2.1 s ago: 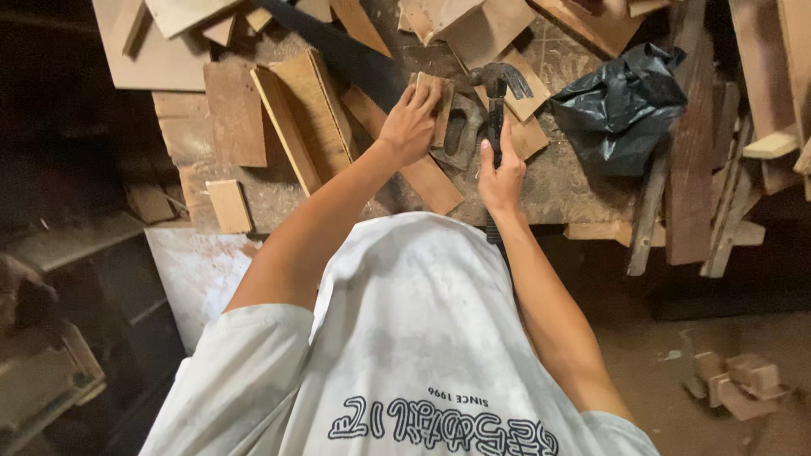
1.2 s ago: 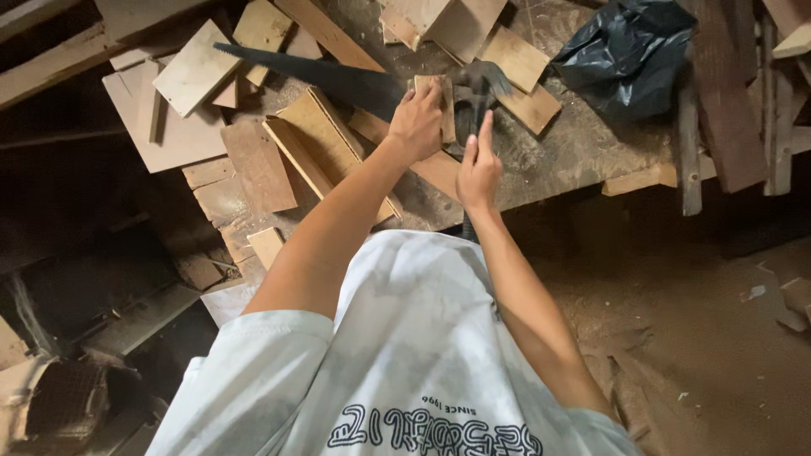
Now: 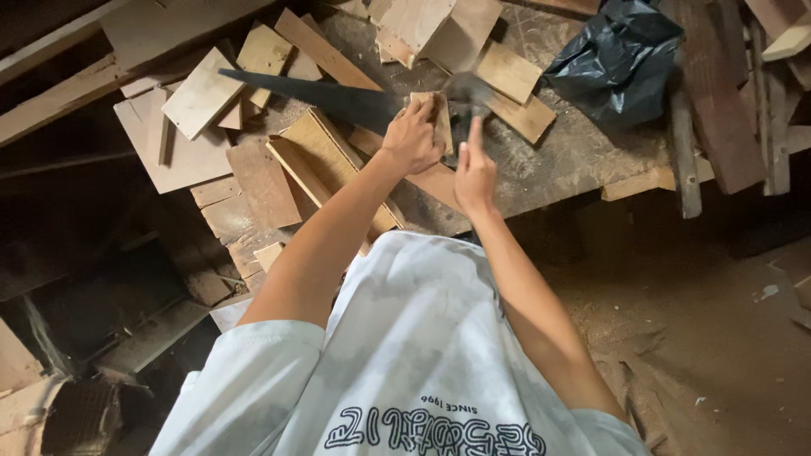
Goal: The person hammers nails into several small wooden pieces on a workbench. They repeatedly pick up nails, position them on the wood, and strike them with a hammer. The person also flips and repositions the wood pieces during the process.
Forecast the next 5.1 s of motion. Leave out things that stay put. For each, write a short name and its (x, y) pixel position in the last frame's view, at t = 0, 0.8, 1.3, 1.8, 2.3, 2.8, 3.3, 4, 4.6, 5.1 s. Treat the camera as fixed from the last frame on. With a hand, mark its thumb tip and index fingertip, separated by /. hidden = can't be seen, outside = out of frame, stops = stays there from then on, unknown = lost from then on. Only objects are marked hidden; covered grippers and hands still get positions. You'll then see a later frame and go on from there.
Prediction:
claw hammer with black handle: (473, 132) (481, 125) (473, 134) (484, 142) (530, 157) (545, 150) (554, 139) (558, 122) (556, 113) (563, 105)
small rectangular plywood piece: (431, 124) (431, 120) (429, 126) (430, 129) (441, 134) (457, 138) (472, 138) stops
left hand: (437, 144)/(423, 130) (438, 144)/(428, 125) (433, 147)/(425, 127) (443, 138)/(433, 118) (442, 137)/(440, 118) (453, 151)/(456, 138) (465, 161)/(467, 134) (467, 154)/(466, 145) stops
right hand: (466, 143)/(483, 113) (470, 145)/(490, 117) (469, 139)/(488, 109) (476, 155)/(492, 129) (522, 161)/(527, 164) (531, 155)/(545, 149) (541, 153)/(555, 130) (547, 134)/(564, 112) (549, 125)/(560, 103) (555, 126)/(561, 100)

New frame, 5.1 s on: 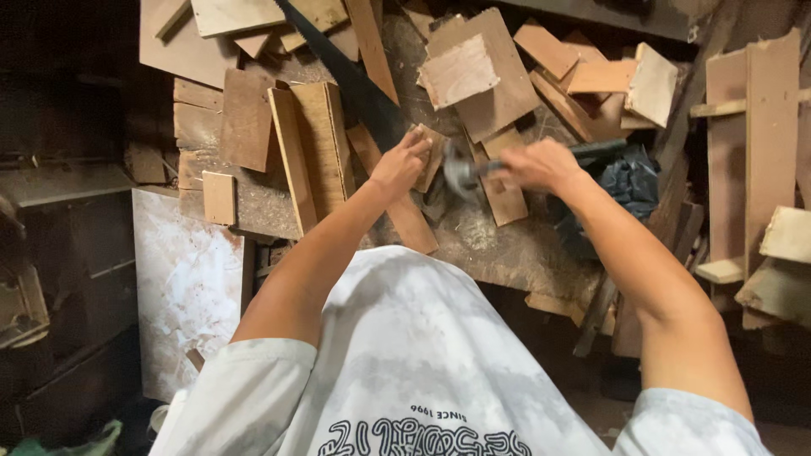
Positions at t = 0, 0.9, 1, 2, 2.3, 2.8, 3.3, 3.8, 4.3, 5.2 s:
claw hammer with black handle: (507, 165) (488, 188) (479, 194) (420, 189) (468, 209) (476, 237) (479, 240) (475, 243) (468, 243) (455, 206)
small rectangular plywood piece: (422, 156) (426, 149) (426, 152) (405, 158) (419, 164) (416, 157) (414, 140) (413, 144) (415, 144) (408, 152)
left hand: (408, 170)/(413, 158) (412, 164)/(428, 143) (413, 163)/(430, 146) (402, 166)/(415, 149) (401, 168)/(413, 158) (402, 157)/(411, 118) (416, 125)/(411, 121) (414, 119)/(399, 111) (396, 154)/(392, 141) (410, 172)/(426, 153)
right hand: (492, 181)/(508, 159) (473, 191)/(478, 189) (465, 193)/(468, 194) (421, 182)/(455, 165) (457, 207)/(489, 191) (462, 234)/(490, 217) (467, 239)/(490, 220) (461, 242)/(484, 222) (457, 243)/(475, 221) (451, 207)/(467, 187)

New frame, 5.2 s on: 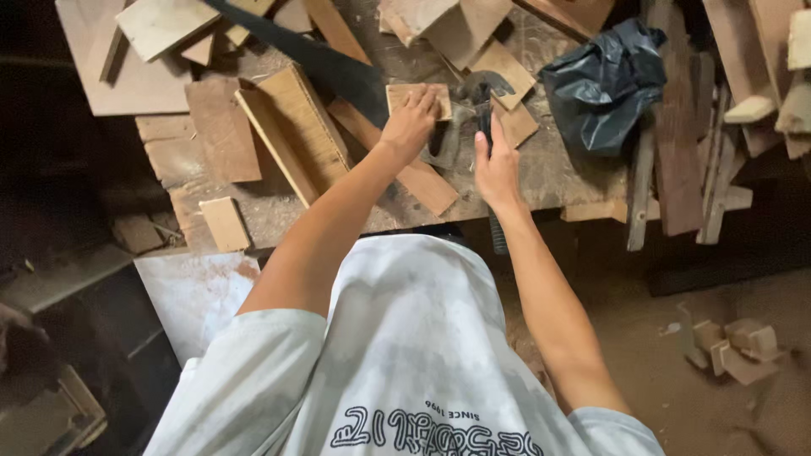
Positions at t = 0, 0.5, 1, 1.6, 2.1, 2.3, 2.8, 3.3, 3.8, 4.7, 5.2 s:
claw hammer with black handle: (485, 134) (487, 135) (483, 132) (482, 118) (474, 134) (484, 129) (474, 141) (479, 126) (475, 137) (487, 143) (474, 139)
right hand: (482, 135)/(493, 112) (479, 135)/(492, 110) (474, 133)/(494, 106) (471, 125)/(489, 92) (468, 135)/(484, 107) (475, 130)/(493, 101) (467, 134)/(479, 103) (468, 130)/(486, 95) (469, 140)/(484, 112) (479, 140)/(497, 110) (467, 141)/(482, 112)

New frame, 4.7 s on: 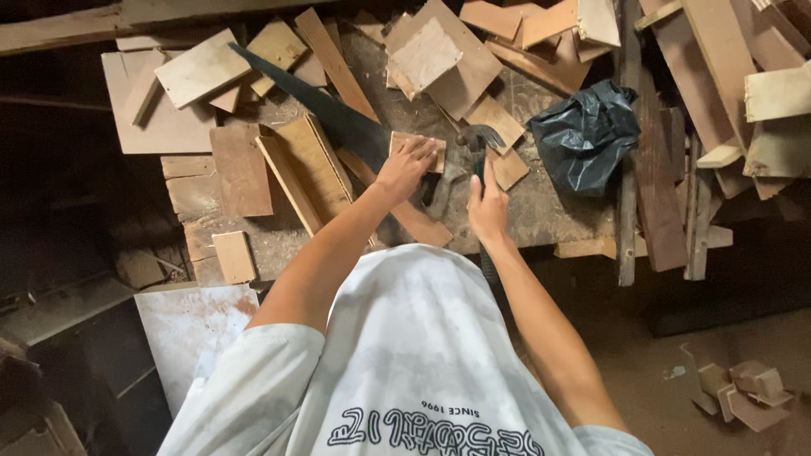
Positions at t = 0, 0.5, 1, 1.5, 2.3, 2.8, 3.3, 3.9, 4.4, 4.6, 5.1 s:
claw hammer with black handle: (479, 180) (467, 176) (470, 174) (469, 169) (474, 175) (474, 182) (479, 179) (468, 177) (467, 179) (471, 174) (462, 181)
left hand: (416, 171)/(433, 150) (420, 172)/(427, 150) (420, 171)/(428, 150) (416, 174)/(428, 153) (413, 172)/(415, 141) (424, 187)/(425, 157) (431, 189)/(428, 152) stops

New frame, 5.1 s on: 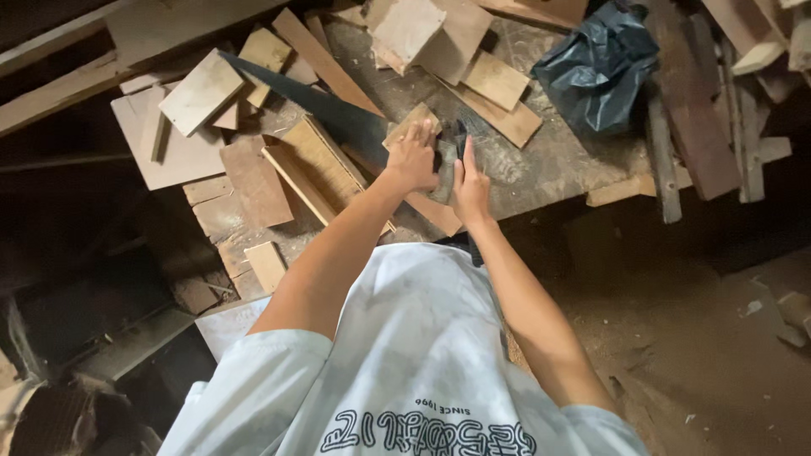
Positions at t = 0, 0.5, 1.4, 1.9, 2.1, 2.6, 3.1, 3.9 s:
claw hammer with black handle: (463, 162) (467, 153) (458, 160) (473, 172) (478, 172) (479, 170) (449, 164) (452, 167)
small rectangular plywood piece: (412, 130) (407, 125) (409, 128) (411, 137) (411, 135) (398, 142) (408, 157) (410, 167)
left hand: (436, 182)/(428, 134) (427, 183)/(420, 144) (430, 183)/(422, 150) (430, 178)/(429, 136) (425, 139)/(426, 122) (400, 124)/(379, 121) (404, 144)/(386, 154) (405, 152)/(387, 161)
right hand: (459, 159)/(474, 131) (462, 159)/(479, 132) (455, 166)/(467, 139) (465, 170)/(479, 144) (470, 171)/(485, 145) (473, 172)/(485, 147) (440, 162)/(453, 133) (447, 167)/(461, 141)

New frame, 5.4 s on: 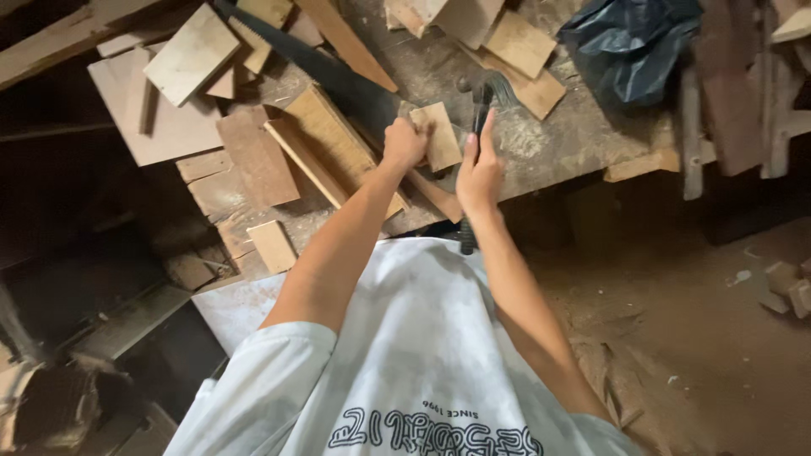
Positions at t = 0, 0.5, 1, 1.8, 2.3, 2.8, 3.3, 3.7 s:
claw hammer with black handle: (478, 137) (466, 147) (522, 136) (521, 152) (510, 156) (517, 162) (514, 156) (508, 162)
small rectangular plywood piece: (436, 137) (434, 140) (419, 116) (435, 121) (439, 143) (439, 140) (447, 133) (447, 137)
left hand: (431, 121)/(411, 133) (429, 126)/(416, 141) (424, 121)/(421, 131) (438, 147)/(436, 115) (436, 152)/(435, 124) (442, 153)/(445, 131) (449, 160)/(450, 149) (455, 161)/(445, 144)
right hand: (470, 136)/(492, 106) (462, 142)/(479, 114) (516, 134)/(531, 106) (514, 150)/(524, 122) (506, 149)/(513, 135) (506, 159)/(517, 161) (507, 154)/(506, 171) (505, 156)/(503, 165)

